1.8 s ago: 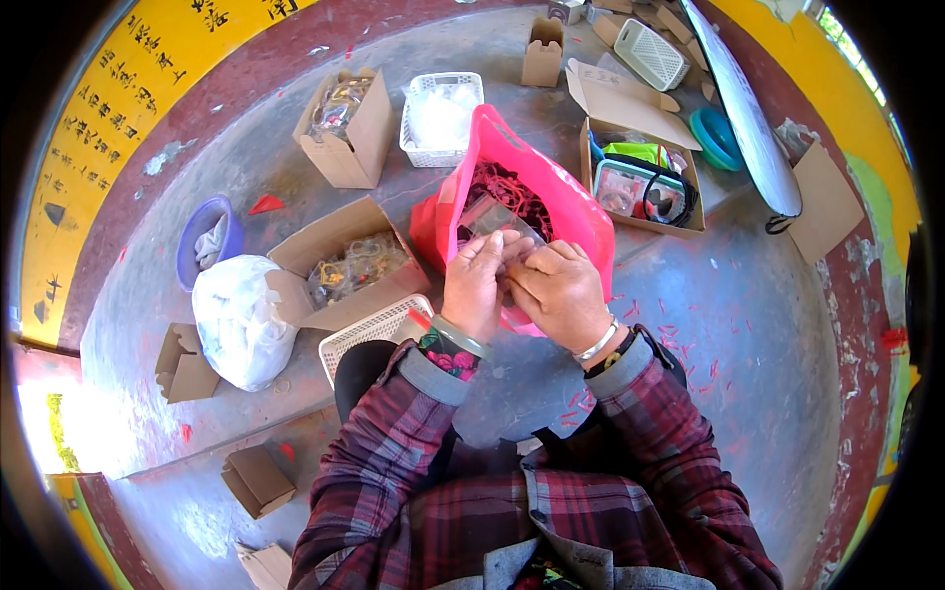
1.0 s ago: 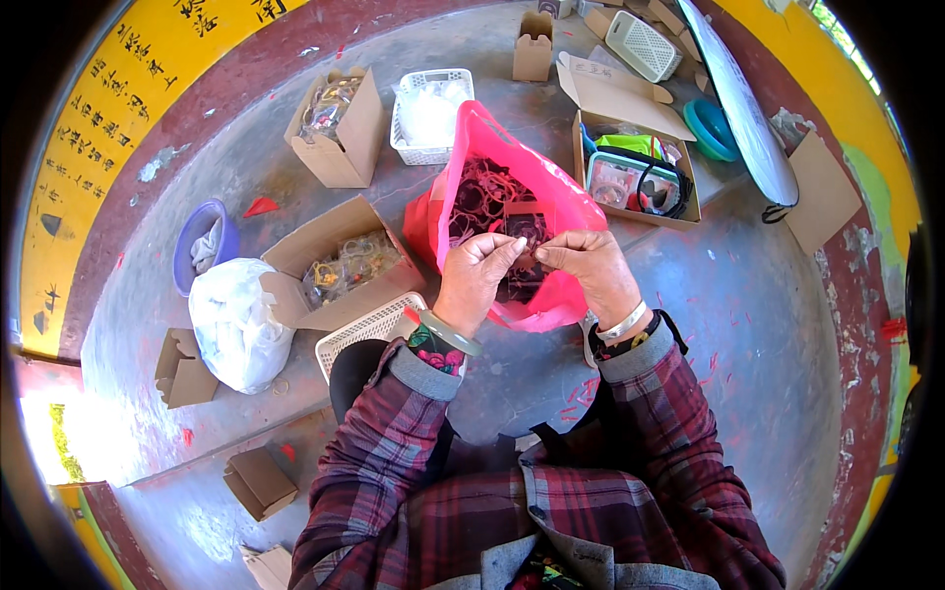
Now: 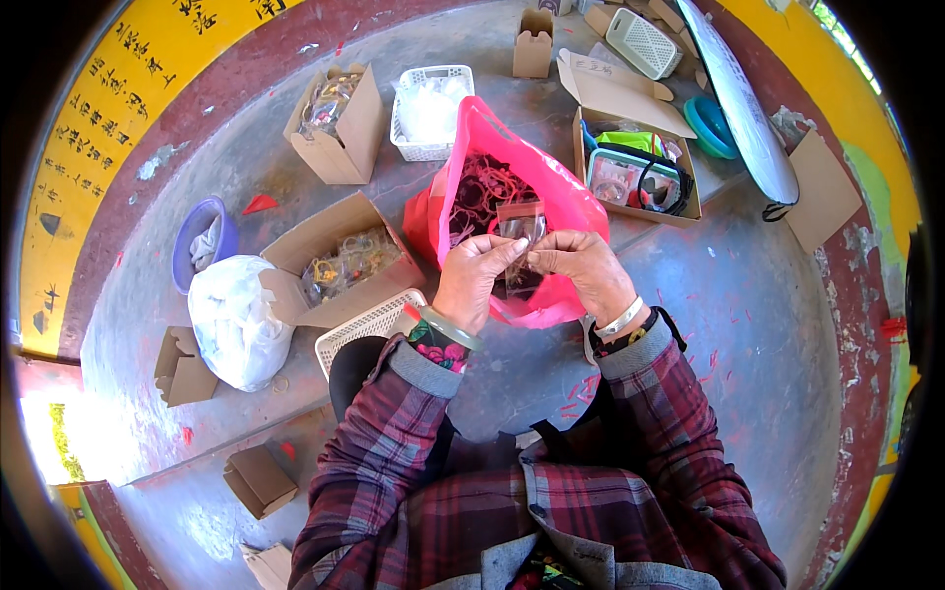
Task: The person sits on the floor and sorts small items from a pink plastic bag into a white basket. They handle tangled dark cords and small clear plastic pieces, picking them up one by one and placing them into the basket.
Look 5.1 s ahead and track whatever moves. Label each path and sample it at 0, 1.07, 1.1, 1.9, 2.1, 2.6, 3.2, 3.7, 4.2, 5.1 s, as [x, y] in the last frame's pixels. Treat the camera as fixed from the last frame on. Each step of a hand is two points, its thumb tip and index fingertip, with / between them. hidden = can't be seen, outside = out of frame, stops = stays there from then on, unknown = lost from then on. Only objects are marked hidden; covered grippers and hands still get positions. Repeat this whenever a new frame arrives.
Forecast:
small clear plastic pouch with red strip: [520, 233] [518, 222] [520, 221] [520, 225] [519, 231] [529, 253] [523, 269] [518, 305] [533, 247] [523, 227]
left hand: [517, 240]/[519, 247] [516, 236]/[516, 238] [516, 236]/[516, 237] [525, 247]/[526, 248] [527, 251]/[529, 251] [531, 260]/[542, 235] [523, 249]/[524, 208] [528, 269]/[556, 237] [510, 225]/[531, 232] [514, 236]/[523, 235]
right hand: [535, 254]/[533, 259] [536, 254]/[534, 256] [538, 251]/[536, 253] [538, 256]/[539, 253] [562, 238]/[547, 216] [573, 249]/[531, 223] [573, 251]/[551, 215] [573, 251]/[556, 193] [570, 237]/[568, 232] [540, 257]/[536, 259]

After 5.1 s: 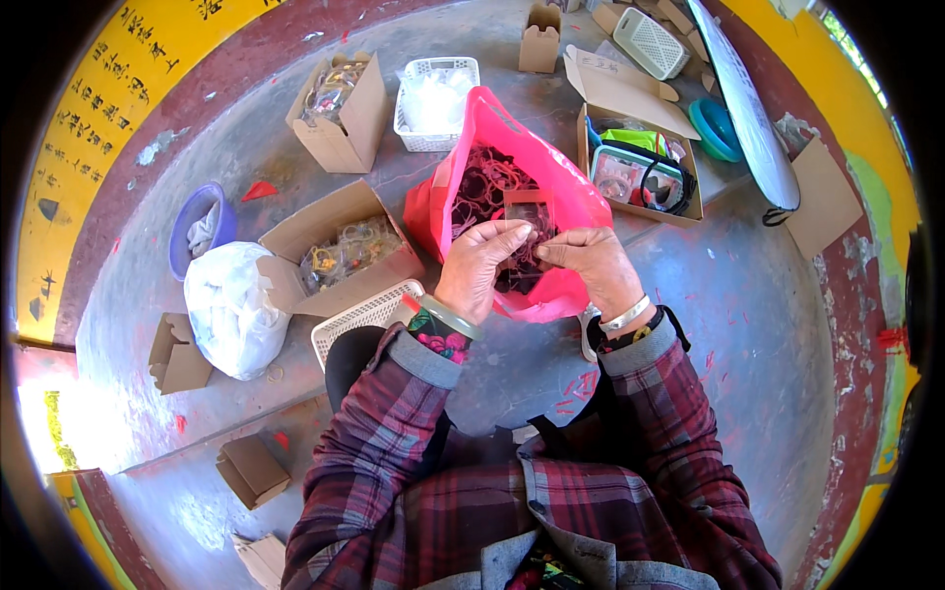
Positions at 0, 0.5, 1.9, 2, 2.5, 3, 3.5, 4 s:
small clear plastic pouch with red strip: [527, 220] [522, 229] [533, 260] [534, 260] [546, 276] [548, 280] [549, 277] [549, 257]
left hand: [519, 228]/[526, 228] [523, 236]/[529, 235] [535, 257]/[530, 248] [539, 260]/[534, 248] [545, 282]/[555, 276] [555, 292]/[559, 286] [559, 300]/[566, 279] [546, 263]/[546, 251]
right hand: [544, 250]/[540, 252] [541, 259]/[537, 261] [544, 255]/[542, 245] [547, 252]/[547, 246] [558, 275]/[555, 269] [559, 275]/[558, 278] [556, 280]/[563, 289] [564, 249]/[560, 239]

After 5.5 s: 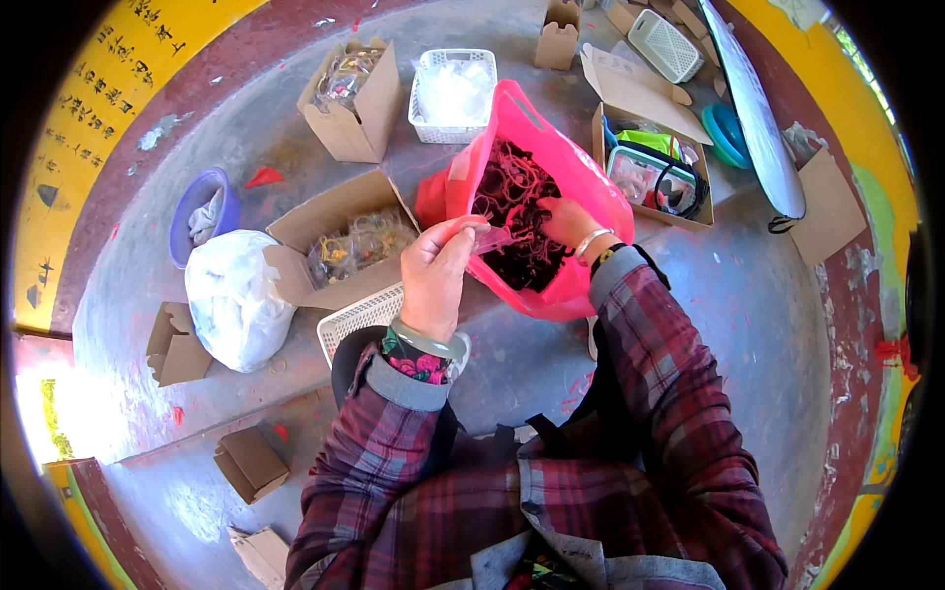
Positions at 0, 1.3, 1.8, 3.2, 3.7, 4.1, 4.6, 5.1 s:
small clear plastic pouch with red strip: [490, 239] [488, 238] [490, 236] [517, 252] [516, 248] [519, 249] [526, 254] [526, 271]
tan hair tie with blue-grey flower: hidden hidden hidden [533, 243] [541, 239] [547, 232] [552, 236] [534, 252]
left hand: [467, 233]/[480, 224] [465, 231]/[479, 224] [470, 228]/[484, 221] [502, 244]/[518, 241] [512, 247]/[523, 244] [513, 248]/[525, 241] [519, 249]/[532, 244] [524, 253]/[530, 252]
right hand: [544, 217]/[537, 209] [536, 216]/[531, 212] [525, 228]/[508, 230] [556, 248]/[540, 232] [542, 247]/[535, 231] [548, 243]/[542, 234] [552, 243]/[547, 244] [543, 251]/[541, 241]

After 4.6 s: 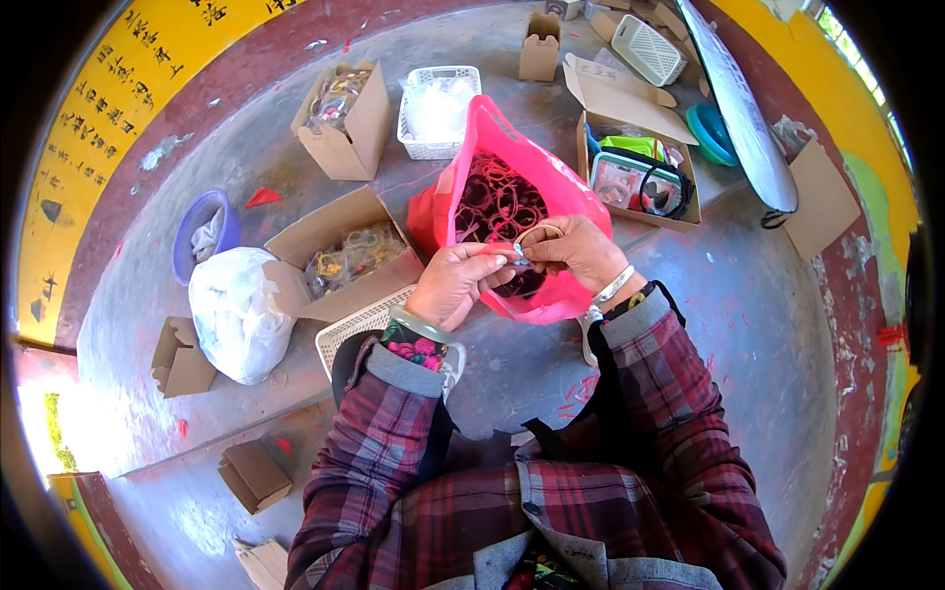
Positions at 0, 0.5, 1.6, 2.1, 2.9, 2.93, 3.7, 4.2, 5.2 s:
small clear plastic pouch with red strip: [505, 258] [506, 275] [508, 274] [506, 272] [507, 213] [509, 207] [417, 219] [451, 227] [456, 226]
tan hair tie with blue-grey flower: [530, 240] [510, 256] [518, 259] [522, 249] [557, 208] [559, 205] [457, 240] [464, 253] [467, 252]
left hand: [498, 254]/[511, 249] [505, 259]/[512, 258] [503, 259]/[521, 250] [503, 252]/[523, 247] [468, 220]/[472, 204] [468, 220]/[471, 202] [414, 201]/[447, 191] [411, 200]/[474, 198] [424, 201]/[478, 203]
right hand: [529, 247]/[525, 248] [519, 254]/[516, 245] [527, 258]/[526, 256] [533, 259]/[514, 227] [565, 206]/[568, 176] [569, 202]/[573, 173] [504, 261]/[502, 236] [483, 302]/[467, 256] [479, 304]/[467, 238]

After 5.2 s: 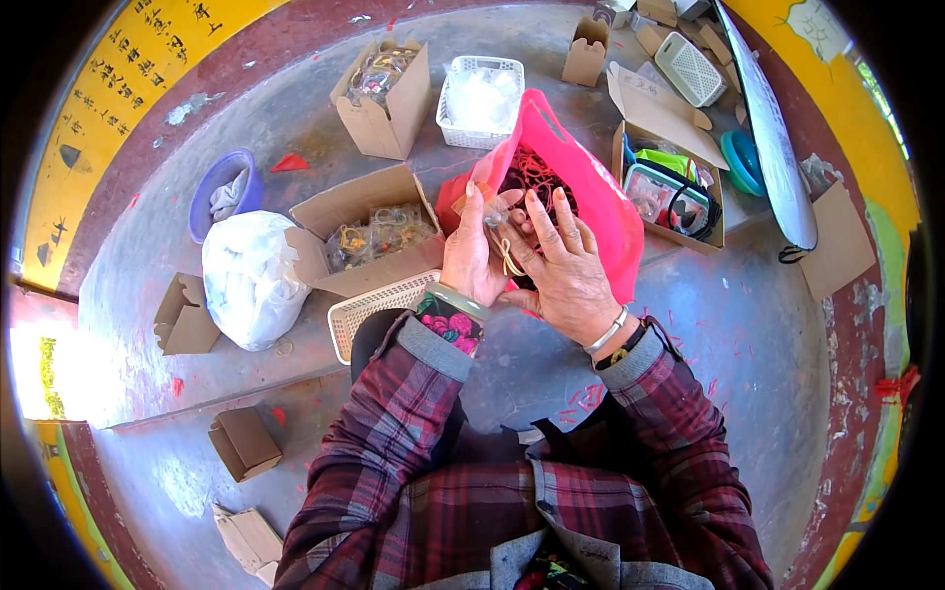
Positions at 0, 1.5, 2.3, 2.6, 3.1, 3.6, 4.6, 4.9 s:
small clear plastic pouch with red strip: [495, 215] [498, 212] [488, 219] [495, 222] [499, 220] [497, 219] [489, 207] [538, 205]
tan hair tie with blue-grey flower: [503, 243] [512, 235] [509, 234] [511, 237] [517, 232] [516, 232] [509, 213] [559, 201]
left hand: [466, 186]/[519, 196] [519, 208]/[522, 189] [489, 200]/[506, 194] [501, 200]/[511, 197] [507, 202]/[523, 191] [510, 203]/[524, 192] [492, 195]/[503, 174] [536, 219]/[546, 212]
right hand: [509, 297]/[506, 229] [543, 271]/[526, 224] [539, 272]/[511, 231] [545, 271]/[514, 228] [548, 269]/[530, 237] [553, 268]/[533, 246] [542, 237]/[536, 231] [583, 211]/[587, 208]

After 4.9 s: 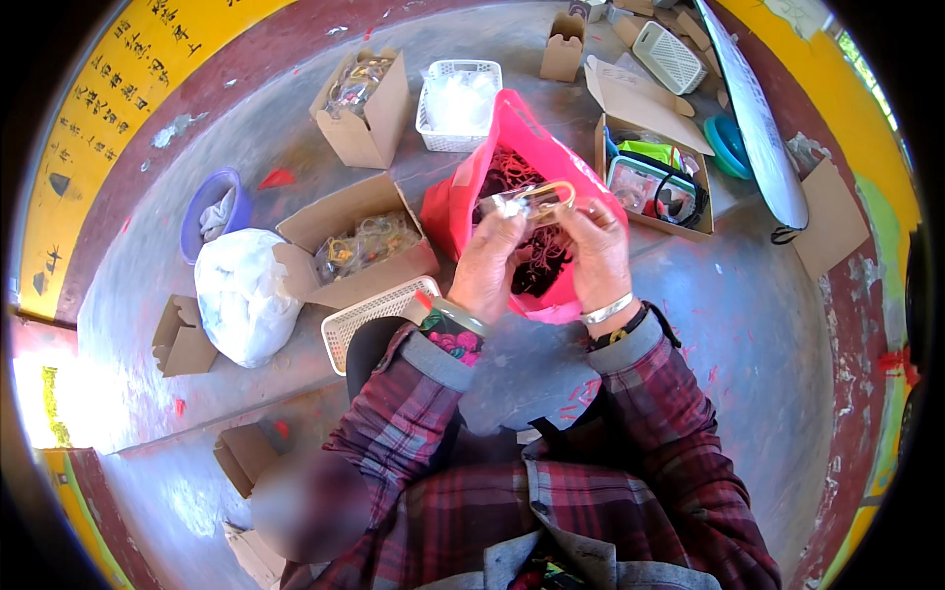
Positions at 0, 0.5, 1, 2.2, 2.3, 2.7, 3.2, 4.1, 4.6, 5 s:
small clear plastic pouch with red strip: [517, 205] [548, 251] [545, 247] [544, 260] [544, 260] [544, 260] [544, 259] [542, 250] [546, 258] [546, 260]
tan hair tie with blue-grey flower: [537, 199] [548, 245] [545, 243] [546, 257] [545, 258] [545, 258] [546, 259] [543, 248] [547, 257] [546, 261]
left hand: [516, 219]/[526, 212] [545, 242]/[549, 226] [536, 236]/[547, 232] [533, 238]/[549, 240] [535, 239]/[550, 241] [536, 239]/[551, 240] [536, 241]/[551, 240] [531, 234]/[545, 225] [538, 241]/[554, 231] [542, 246]/[556, 237]
right hand: [563, 208]/[566, 204] [569, 239]/[567, 234] [570, 231]/[566, 223] [561, 252]/[559, 242] [561, 253]/[559, 245] [563, 253]/[562, 243] [562, 257]/[562, 249] [573, 240]/[570, 221] [568, 245]/[570, 234] [568, 253]/[569, 245]

